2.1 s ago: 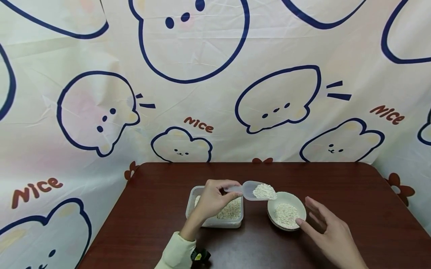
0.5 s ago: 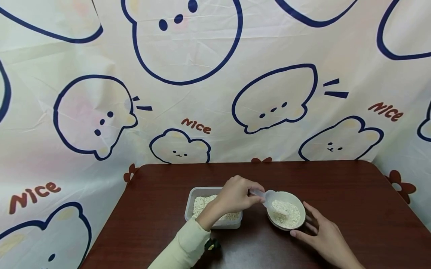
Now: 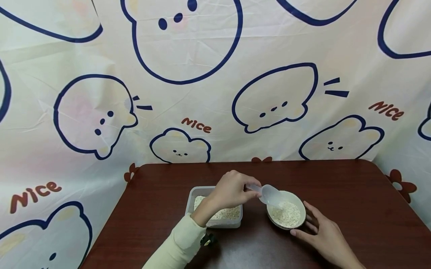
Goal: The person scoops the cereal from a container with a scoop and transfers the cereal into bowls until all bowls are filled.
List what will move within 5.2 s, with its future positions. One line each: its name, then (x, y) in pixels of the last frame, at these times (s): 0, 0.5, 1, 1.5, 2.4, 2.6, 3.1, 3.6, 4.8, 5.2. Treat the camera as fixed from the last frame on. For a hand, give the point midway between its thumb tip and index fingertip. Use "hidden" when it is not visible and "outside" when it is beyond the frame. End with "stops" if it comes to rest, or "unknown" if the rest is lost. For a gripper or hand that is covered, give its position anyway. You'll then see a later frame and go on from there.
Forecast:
translucent plastic scoop: (268, 194) (265, 194) (247, 186) (224, 185) (198, 194) (197, 196) (198, 201) (207, 206) (213, 204) (210, 201)
left hand: (257, 192) (253, 192) (235, 187) (212, 187) (187, 195) (186, 197) (188, 202) (199, 206) (208, 207) (200, 203)
right hand: (292, 215) (292, 215) (294, 212) (284, 208) (246, 214) (239, 216) (234, 214) stops

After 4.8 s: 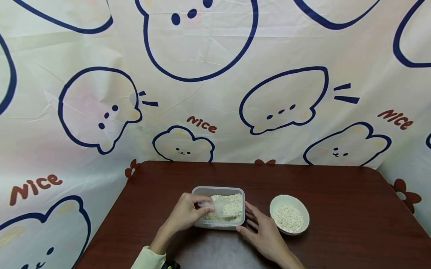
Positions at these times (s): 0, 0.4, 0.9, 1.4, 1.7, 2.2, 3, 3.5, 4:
translucent plastic scoop: (215, 205) (213, 201) (208, 197) (206, 195) (209, 191) (219, 189) (247, 190) (263, 196) (274, 200)
left hand: (210, 208) (203, 203) (197, 200) (195, 196) (196, 194) (208, 192) (235, 192) (252, 195) (264, 199)
right hand: (235, 214) (234, 214) (235, 214) (237, 213) (241, 213) (255, 212) (289, 209) (298, 212) (295, 220)

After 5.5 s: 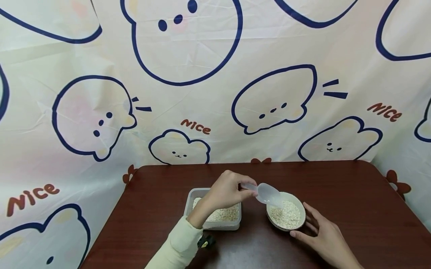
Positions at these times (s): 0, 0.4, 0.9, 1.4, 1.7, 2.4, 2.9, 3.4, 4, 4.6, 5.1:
translucent plastic scoop: (265, 193) (255, 190) (232, 185) (212, 185) (205, 187) (193, 195) (194, 200) (205, 205) (216, 204) (218, 203) (212, 199)
left hand: (253, 192) (243, 190) (220, 187) (201, 187) (193, 189) (182, 197) (183, 200) (196, 205) (208, 205) (209, 205) (202, 201)
right hand: (292, 216) (293, 214) (290, 210) (277, 208) (264, 209) (237, 216) (233, 214) stops

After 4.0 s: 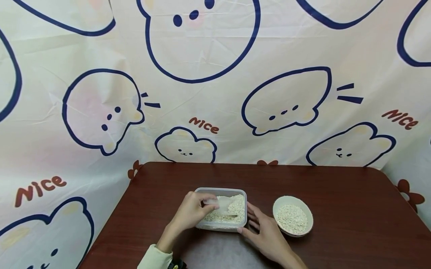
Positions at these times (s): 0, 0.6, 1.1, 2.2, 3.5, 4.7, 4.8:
translucent plastic scoop: (222, 205) (224, 204) (219, 200) (220, 189) (272, 196) stops
left hand: (214, 206) (215, 205) (208, 201) (209, 191) (261, 195) stops
right hand: (236, 214) (237, 214) (237, 214) (256, 208) (302, 217) (299, 222) (299, 222)

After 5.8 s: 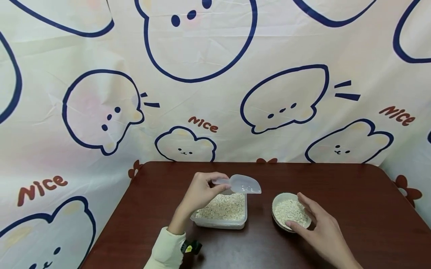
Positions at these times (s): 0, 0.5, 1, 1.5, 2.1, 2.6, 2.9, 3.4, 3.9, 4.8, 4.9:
translucent plastic scoop: (238, 184) (218, 185) (205, 191) (199, 194) (210, 199) (225, 200) (225, 200) (224, 199) (215, 193) (214, 187) (216, 186)
left hand: (227, 185) (207, 188) (193, 193) (189, 196) (201, 200) (216, 200) (217, 200) (215, 200) (205, 194) (203, 189) (204, 188)
right hand: (286, 206) (269, 205) (252, 210) (241, 212) (236, 211) (236, 211) (236, 211) (236, 211) (237, 211) (247, 209) (251, 208)

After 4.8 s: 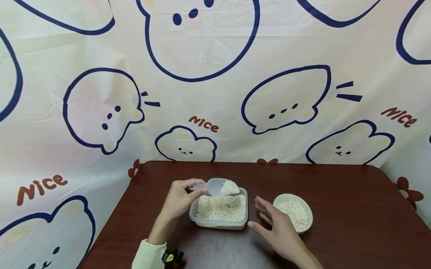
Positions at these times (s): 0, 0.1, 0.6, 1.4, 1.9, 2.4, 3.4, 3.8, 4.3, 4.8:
translucent plastic scoop: (214, 187) (216, 186) (235, 186) (267, 193) (274, 195) (273, 195) (253, 189) (231, 187) (208, 191) (201, 197)
left hand: (203, 189) (205, 189) (223, 188) (255, 193) (263, 193) (263, 192) (239, 188) (219, 189) (197, 192) (190, 197)
right hand: (247, 210) (251, 209) (275, 208) (300, 213) (299, 218) (299, 219) (296, 212) (286, 208) (257, 215) (243, 217)

